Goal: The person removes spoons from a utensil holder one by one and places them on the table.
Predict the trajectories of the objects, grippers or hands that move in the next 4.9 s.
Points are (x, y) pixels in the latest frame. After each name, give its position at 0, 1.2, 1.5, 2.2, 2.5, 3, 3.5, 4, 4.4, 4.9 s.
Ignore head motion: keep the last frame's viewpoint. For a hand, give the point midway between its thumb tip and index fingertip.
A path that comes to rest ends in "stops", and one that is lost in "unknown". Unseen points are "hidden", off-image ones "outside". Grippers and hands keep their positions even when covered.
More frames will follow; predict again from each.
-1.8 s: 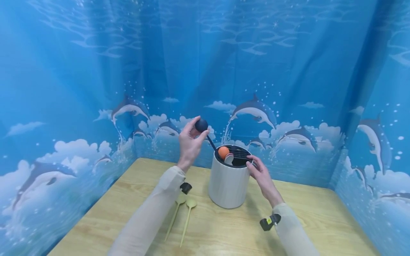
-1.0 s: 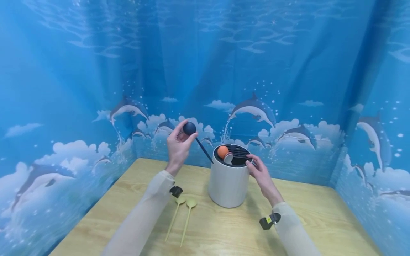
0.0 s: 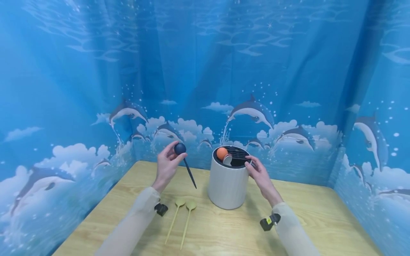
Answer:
dark navy spoon: (184, 159) (176, 184) (174, 187) (168, 197) (167, 201) (166, 206) (165, 207) stops
left hand: (182, 147) (178, 170) (177, 174) (174, 183) (173, 190) (172, 195) (171, 197) stops

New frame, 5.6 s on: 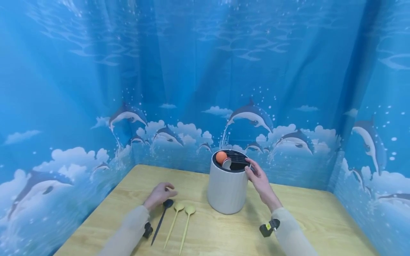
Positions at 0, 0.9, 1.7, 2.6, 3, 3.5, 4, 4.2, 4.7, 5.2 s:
left hand: (174, 191) (190, 177) (199, 170) (214, 164) (218, 164) stops
right hand: (246, 162) (250, 164) (249, 183) (252, 186) (250, 187) (247, 182) (246, 168) (245, 168) (236, 162) (225, 161)

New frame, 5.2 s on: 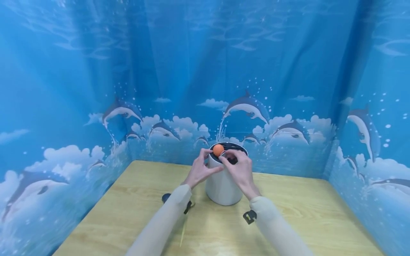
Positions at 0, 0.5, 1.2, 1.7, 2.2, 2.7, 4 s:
white spoon: (224, 156) (225, 155) (233, 152) (240, 148) (250, 144) (262, 139) (258, 170)
right hand: (222, 155) (221, 154) (233, 144) (240, 140) (254, 134) (273, 125) (261, 156)

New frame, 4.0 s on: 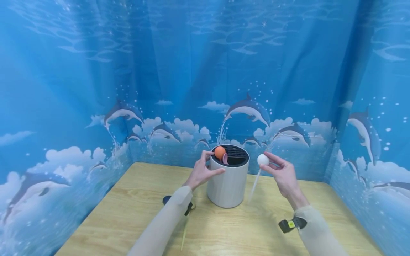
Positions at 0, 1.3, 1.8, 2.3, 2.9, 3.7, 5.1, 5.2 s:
white spoon: (259, 172) (254, 212) (253, 225) stops
right hand: (263, 158) (253, 197) (249, 211) (247, 212) (248, 213) (253, 195) (235, 161) (234, 160)

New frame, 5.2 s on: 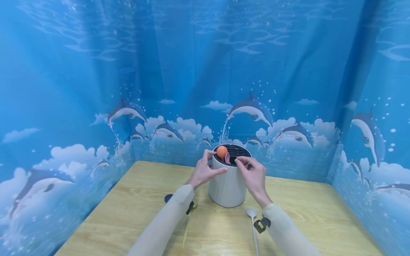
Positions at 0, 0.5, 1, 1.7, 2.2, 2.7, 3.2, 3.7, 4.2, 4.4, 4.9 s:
pink spoon: (227, 159) (227, 158) (227, 158) (230, 157) (237, 153) (245, 151) (258, 146) (268, 143) (271, 155) (268, 159) (264, 178)
right hand: (236, 159) (227, 157) (225, 156) (229, 153) (238, 146) (248, 142) (269, 135) (281, 130) (278, 140) (274, 146) (267, 162)

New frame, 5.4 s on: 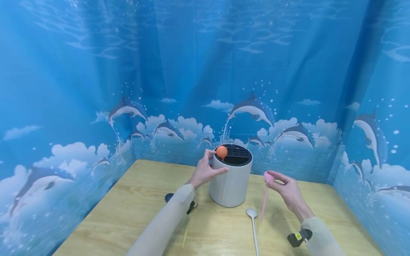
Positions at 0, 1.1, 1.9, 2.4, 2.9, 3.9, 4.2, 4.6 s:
pink spoon: (267, 191) (267, 219) (269, 227) stops
right hand: (267, 177) (263, 206) (263, 213) (263, 213) (263, 212) (262, 195) (258, 181) (250, 160)

